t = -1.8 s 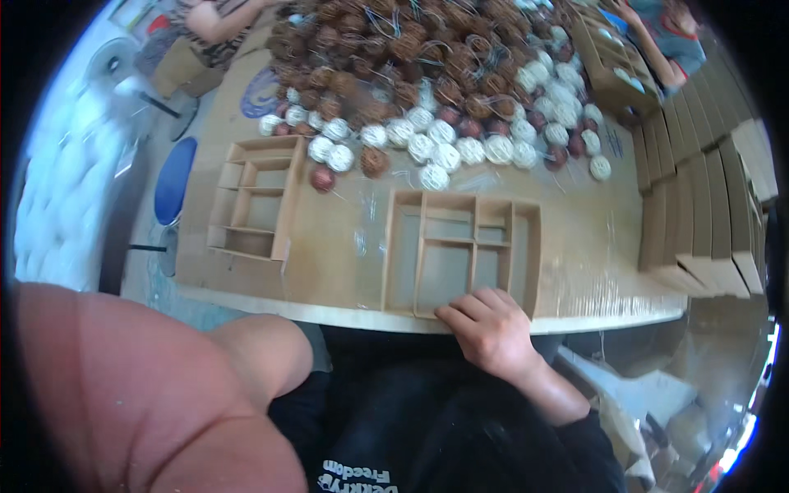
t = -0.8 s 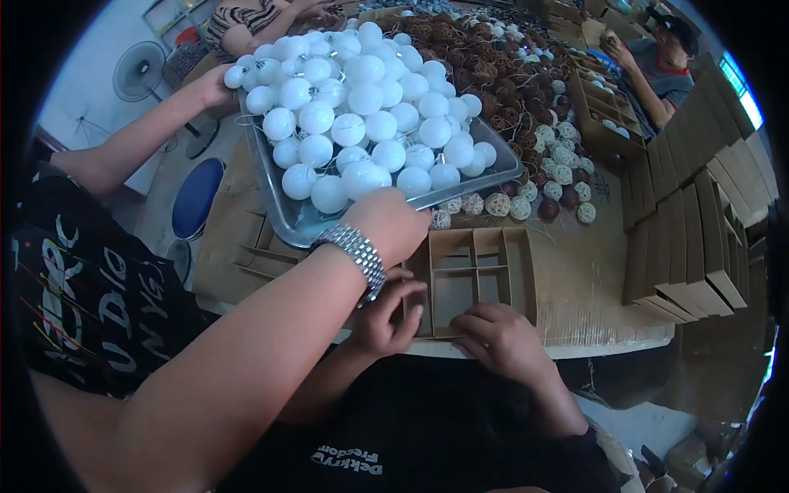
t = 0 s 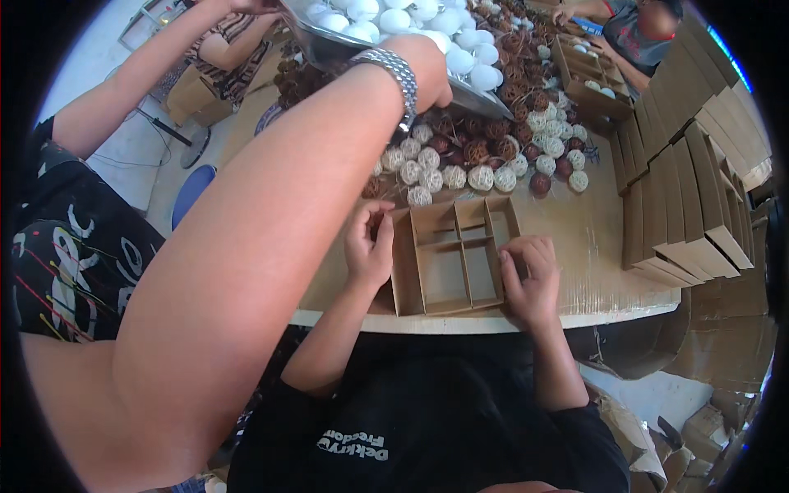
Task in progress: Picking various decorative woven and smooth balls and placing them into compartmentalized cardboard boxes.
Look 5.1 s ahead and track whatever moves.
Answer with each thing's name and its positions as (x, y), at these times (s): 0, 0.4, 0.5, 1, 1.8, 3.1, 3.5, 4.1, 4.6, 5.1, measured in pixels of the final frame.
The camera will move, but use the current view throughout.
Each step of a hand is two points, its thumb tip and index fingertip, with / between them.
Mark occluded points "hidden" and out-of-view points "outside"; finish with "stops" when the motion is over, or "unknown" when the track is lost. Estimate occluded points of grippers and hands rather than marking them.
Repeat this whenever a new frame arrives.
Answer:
dark red glitter ball: (540, 184) (540, 184) (540, 184) (540, 184) (540, 184) (540, 184) (538, 209) (532, 253) (505, 294) (502, 294)
smooth white ball: hidden (496, 173) (496, 173) (496, 173) (627, 308) (488, 167) hidden hidden hidden hidden
left hand: (391, 218)/(391, 207) (388, 216)/(388, 207) (388, 217)/(388, 207) (384, 222)/(382, 210) (378, 201)/(358, 173) (441, 174)/(356, 117) (440, 173)/(358, 110) (332, 206)/(318, 189) (316, 186)/(311, 178) (277, 176)/(263, 169)
right hand: (508, 255)/(509, 251) (514, 259)/(512, 257) (515, 259)/(512, 257) (526, 262)/(525, 257) (632, 291)/(632, 290) (455, 161)/(511, 107) (477, 146)/(522, 103) (525, 257)/(544, 222) (515, 291)/(515, 274) (501, 310)/(507, 271)

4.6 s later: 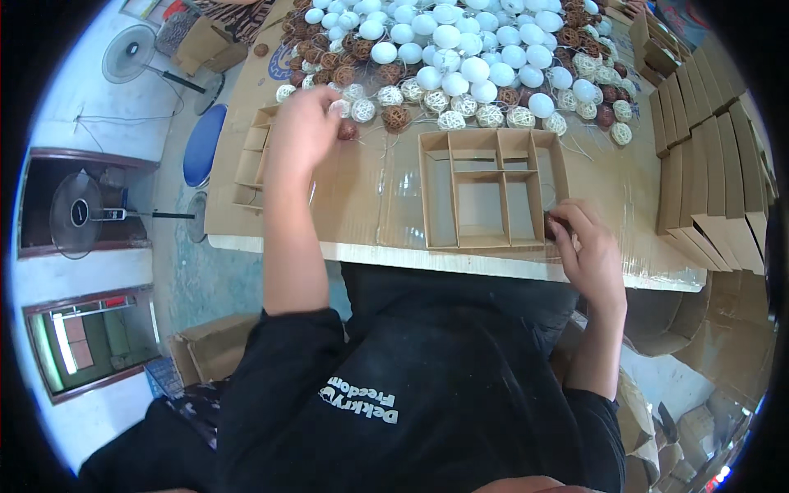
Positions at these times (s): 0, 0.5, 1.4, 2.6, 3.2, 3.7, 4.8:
dark red glitter ball: (288, 98) (288, 98) (442, 150) stops
white woven ball: hidden hidden (454, 127) (453, 122) (435, 108) (450, 203) (450, 183)
white woven ball: (555, 124) (555, 124) (555, 124) (555, 123) (566, 184) (559, 186) (558, 215)
left hand: (334, 102)/(328, 96) (289, 98)/(274, 93) (431, 154)/(430, 137) (447, 118)/(433, 108) (434, 112)/(433, 97) (447, 187)/(452, 166) (449, 199)/(450, 173)
right hand: (556, 228)/(556, 209) (539, 247)/(548, 205) (539, 259)/(552, 227) (554, 120)/(563, 114) (578, 212)/(563, 176) (571, 204)/(568, 172) (553, 232)/(562, 200)

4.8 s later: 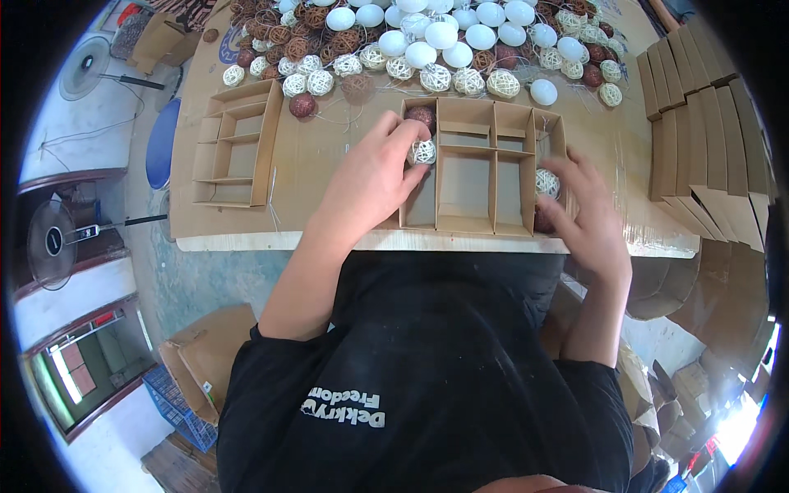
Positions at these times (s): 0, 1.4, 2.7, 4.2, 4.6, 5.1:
smooth white ball: (420, 55) (431, 61) (418, 177) stops
smooth white ball: hidden (588, 104) (544, 163) stops
white woven ball: hidden hidden (404, 75) (266, 78) (395, 98) (406, 98)
white woven ball: hidden hidden hidden (357, 91) (428, 88) (542, 125)
left hand: (423, 168)/(422, 140) (437, 69)/(422, 47) (414, 192)/(420, 164) (243, 109)/(244, 56) (346, 133)/(350, 45) (408, 121)/(395, 66)
right hand: (540, 200)/(548, 165) (562, 103)/(592, 92) (544, 166)/(554, 134) (593, 161)/(608, 142) (511, 173)/(548, 108) (531, 119)/(537, 96)

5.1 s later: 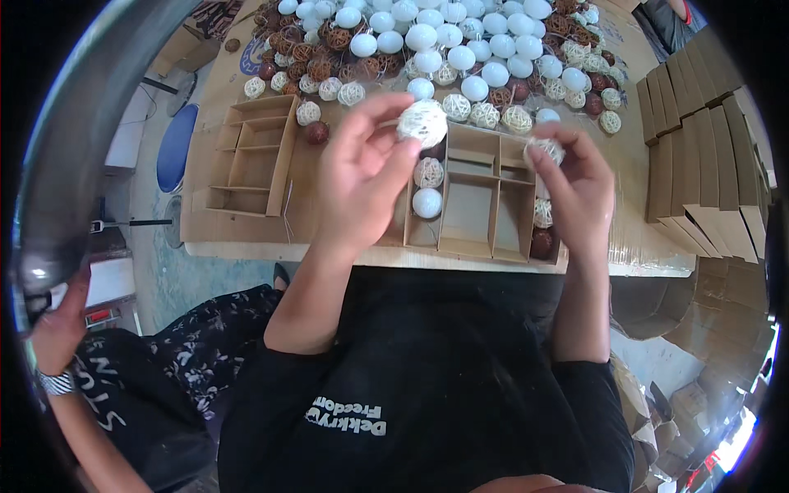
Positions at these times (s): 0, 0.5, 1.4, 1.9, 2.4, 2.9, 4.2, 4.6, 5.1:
brown woven ball: hidden (368, 126) (368, 126) (368, 126) (368, 126) hidden (389, 142) (393, 143) (387, 146)
left hand: (424, 145)/(414, 93) (458, 34)/(345, 27) (446, 54)/(371, 27) (437, 39)/(328, 27) (368, 48)/(278, 36) (449, 51)/(358, 8) (397, 148)/(389, 123) (396, 156)/(390, 129) (363, 153)/(358, 134)
right hand: (534, 147)/(540, 125) (480, 31)/(556, 25) (483, 48)/(538, 30) (485, 48)/(539, 28) (483, 44)/(546, 29) (433, 63)/(523, 14) (590, 107)/(572, 102) (584, 108)/(595, 120) (614, 73)/(621, 80)

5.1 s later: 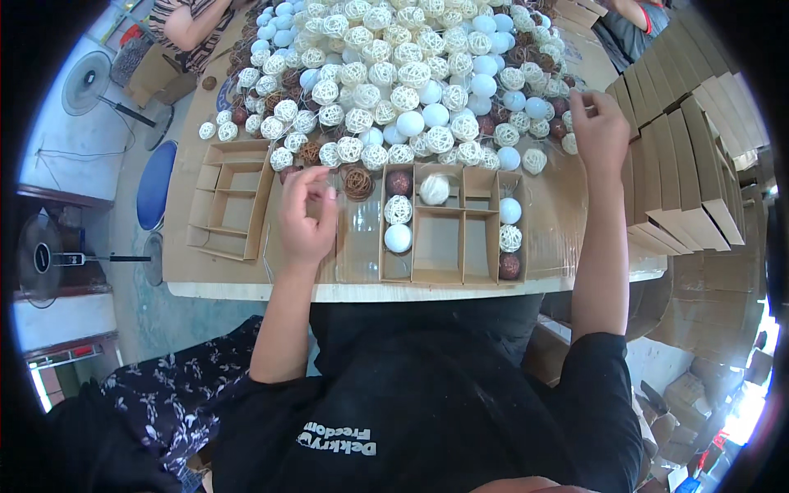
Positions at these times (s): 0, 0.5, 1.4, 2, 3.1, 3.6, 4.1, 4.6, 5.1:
compartmentalized cardboard box: (451, 224) (451, 224) (451, 224) (457, 235) (445, 226) (434, 230) stops
brown woven ball: hidden (568, 56) (516, 193) (503, 201) stops
brown woven ball: hidden hidden hidden hidden (447, 43) (362, 244) (371, 264) stops
white woven ball: (434, 189) (434, 189) (434, 189) (452, 160) hidden hidden hidden hidden hidden
left hand: (331, 189)/(326, 170) (335, 186)/(330, 171) (417, 277)/(418, 267) (433, 168)/(435, 138) (430, 45)/(452, 27) (358, 266)/(374, 237) (372, 280)/(373, 256) (371, 267)/(366, 253) (353, 259)/(351, 234)
right hand: (571, 93)/(578, 99) (559, 54)/(578, 47) (512, 199)/(530, 174) (502, 202)/(512, 199) (503, 200)/(509, 194) (512, 197)/(514, 189) (515, 196)/(517, 188) (516, 195)/(517, 186) (512, 230)/(517, 223)

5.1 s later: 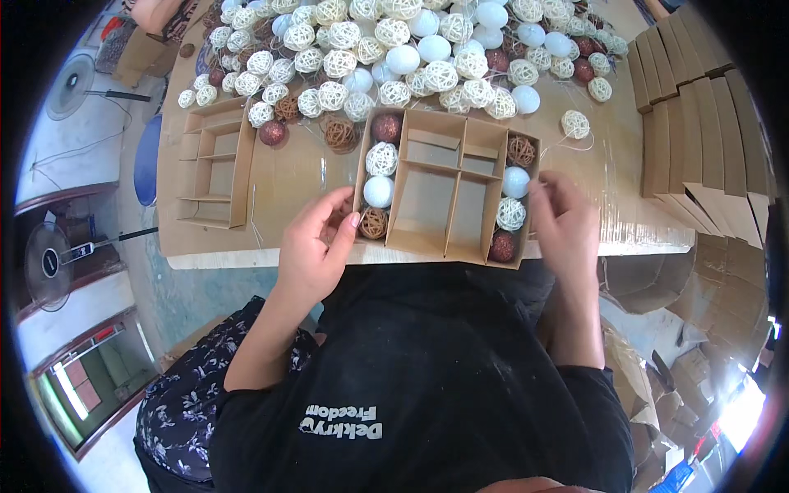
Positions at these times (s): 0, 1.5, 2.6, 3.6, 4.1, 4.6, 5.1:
compartmentalized cardboard box: (444, 186) (719, 120) outside outside hidden hidden hidden
compartmentalized cardboard box: hidden hidden (748, 168) (752, 160) (745, 152) hidden (451, 184)
left hand: (353, 219)/(349, 192) (375, 216)/(377, 207) (328, 203)/(322, 204) (155, 313)/(124, 252) (121, 315)/(86, 281) (137, 186)/(131, 141) (348, 164)/(342, 140)

